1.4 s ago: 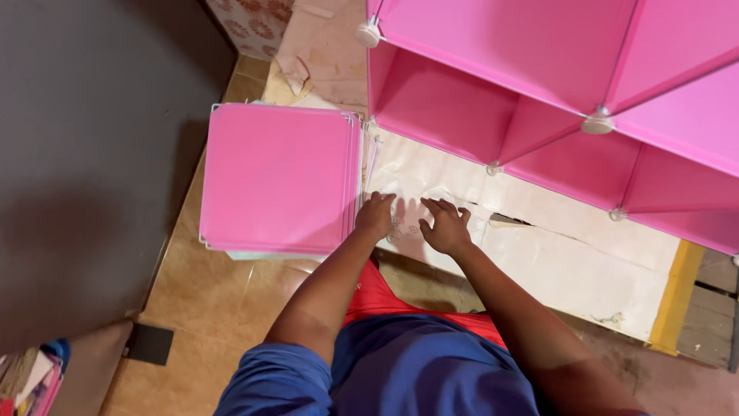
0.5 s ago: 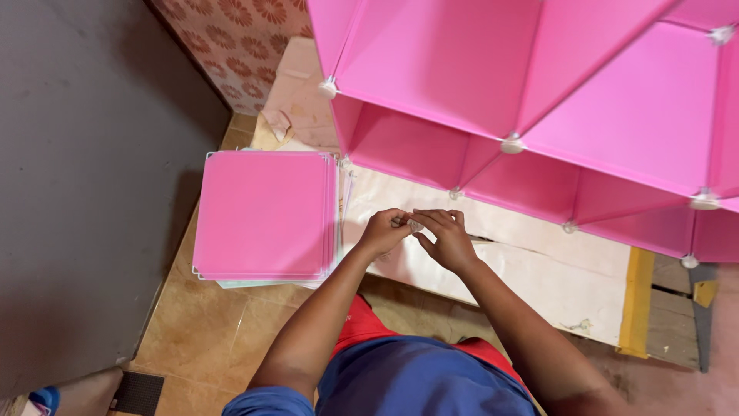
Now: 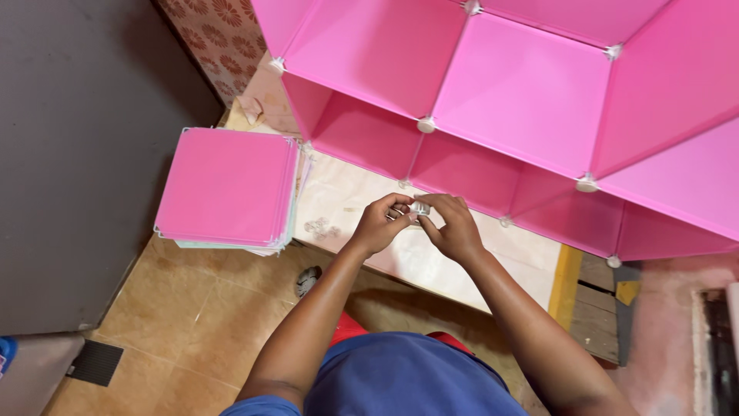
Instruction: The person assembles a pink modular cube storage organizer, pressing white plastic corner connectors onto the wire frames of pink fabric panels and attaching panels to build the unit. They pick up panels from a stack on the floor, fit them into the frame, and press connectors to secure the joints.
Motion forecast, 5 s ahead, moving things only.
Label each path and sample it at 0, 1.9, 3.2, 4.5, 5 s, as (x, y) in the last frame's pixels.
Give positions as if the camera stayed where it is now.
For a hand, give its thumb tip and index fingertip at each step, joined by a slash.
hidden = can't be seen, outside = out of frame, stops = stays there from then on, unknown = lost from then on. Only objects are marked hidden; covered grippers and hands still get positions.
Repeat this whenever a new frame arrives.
white round plastic connector: (420, 208) outside outside stops
left hand: (413, 217)/(413, 205) outside outside outside outside
right hand: (419, 217)/(419, 199) outside outside outside outside

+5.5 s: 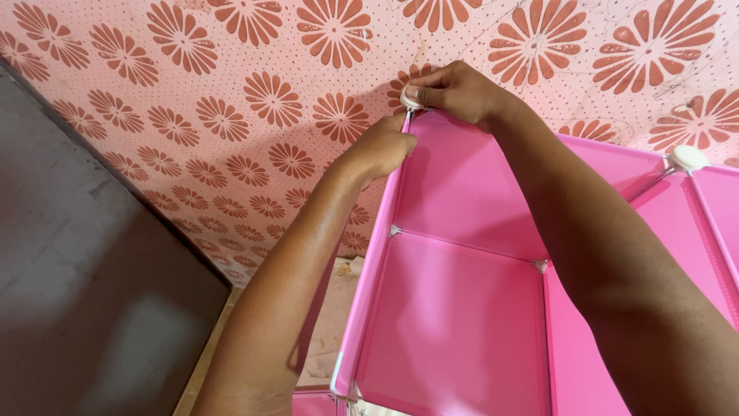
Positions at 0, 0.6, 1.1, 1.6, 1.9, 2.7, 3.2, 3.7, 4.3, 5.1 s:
left hand: (410, 144)/(419, 136) (408, 144)/(410, 152) (421, 120)/(420, 104) (415, 89)/(429, 103) (418, 87)/(424, 97) (415, 111)/(411, 86) (407, 120)/(406, 65) (424, 189)/(427, 110) outside outside
right hand: (411, 96)/(404, 94) (409, 100)/(407, 105) (404, 89)/(396, 93) (431, 136)/(448, 117) (426, 131)/(447, 111) (426, 126)/(447, 109) (429, 149)/(448, 89) (432, 211)/(454, 146) outside/(503, 402) outside

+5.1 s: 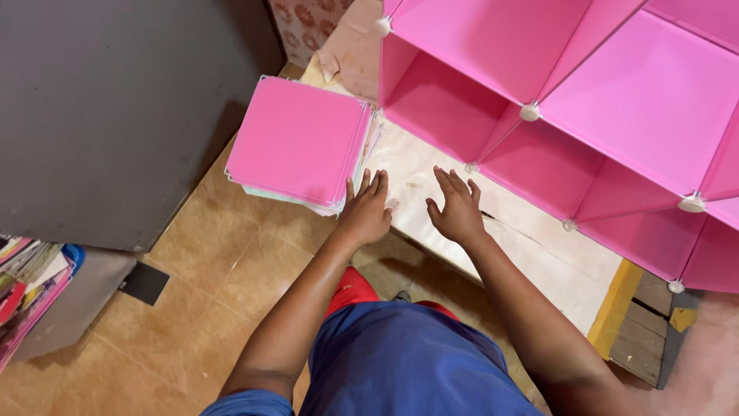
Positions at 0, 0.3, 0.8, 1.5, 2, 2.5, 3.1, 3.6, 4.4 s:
pink square panel: (298, 140) (298, 140) (298, 140) (297, 144) (305, 146) (327, 140) (499, 165) (680, 168) outside
left hand: (389, 211)/(381, 172) (372, 212)/(364, 176) (320, 185)/(315, 152) (264, 147)/(243, 119) (261, 139)/(237, 120) (252, 125)/(252, 128) (384, 145)/(381, 152) (573, 49)/outside outside
right hand: (429, 203)/(438, 168) (404, 204)/(412, 171) (331, 179)/(344, 151) (307, 158)/(341, 142) (339, 136)/(354, 137) (390, 155)/(392, 156) (643, 192)/(686, 181) outside outside

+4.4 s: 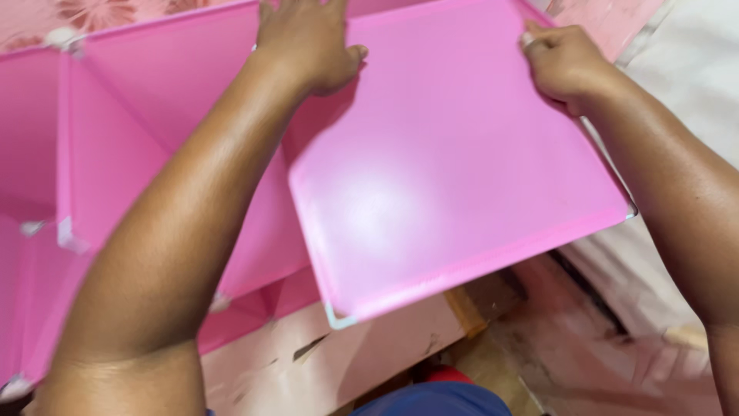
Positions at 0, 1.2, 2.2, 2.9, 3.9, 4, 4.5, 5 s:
pink square panel: (450, 156) (430, 110) (416, 95) (418, 97) (435, 89) (437, 87) (446, 69) (448, 66)
left hand: (359, 51)/outside outside outside outside outside outside outside outside
right hand: (520, 34)/(511, 43) outside outside outside outside outside outside outside/(353, 1)

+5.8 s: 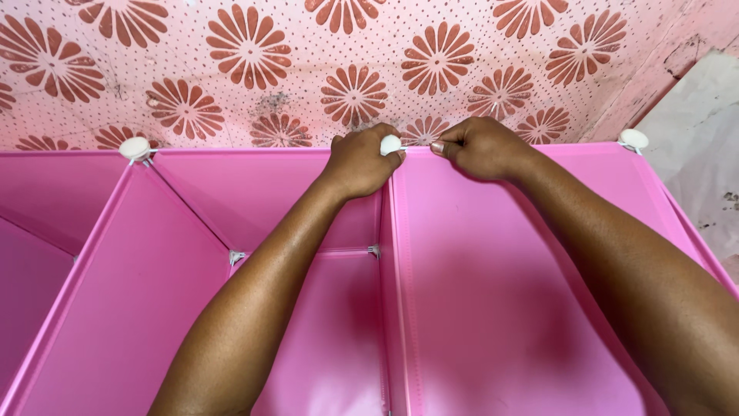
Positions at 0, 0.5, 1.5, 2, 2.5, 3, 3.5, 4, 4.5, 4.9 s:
pink square panel: (548, 283) (533, 284) (539, 276) (551, 271) stops
left hand: (404, 156)/(395, 138) (400, 149)/(390, 142) (456, 141)/(437, 150) (460, 199)/(425, 143) (414, 391)/(406, 303) outside outside outside outside outside
right hand: (433, 150)/(442, 163) (499, 145)/(498, 125) (594, 137)/(587, 137) (538, 229)/(540, 170) outside/(423, 356) outside outside outside outside outside

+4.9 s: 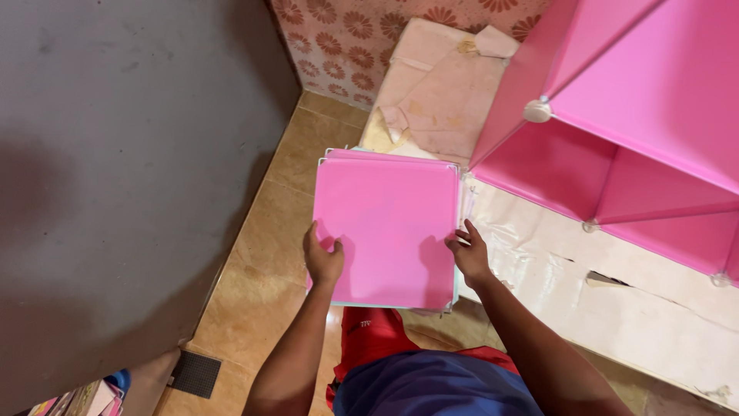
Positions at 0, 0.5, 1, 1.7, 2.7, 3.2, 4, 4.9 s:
pink square panel: (385, 232) (463, 247) outside outside outside outside outside outside
left hand: (340, 236)/(316, 215) (374, 238)/(334, 218) outside unknown
right hand: (445, 236)/(465, 212) (556, 240)/(551, 239) outside outside outside outside outside outside

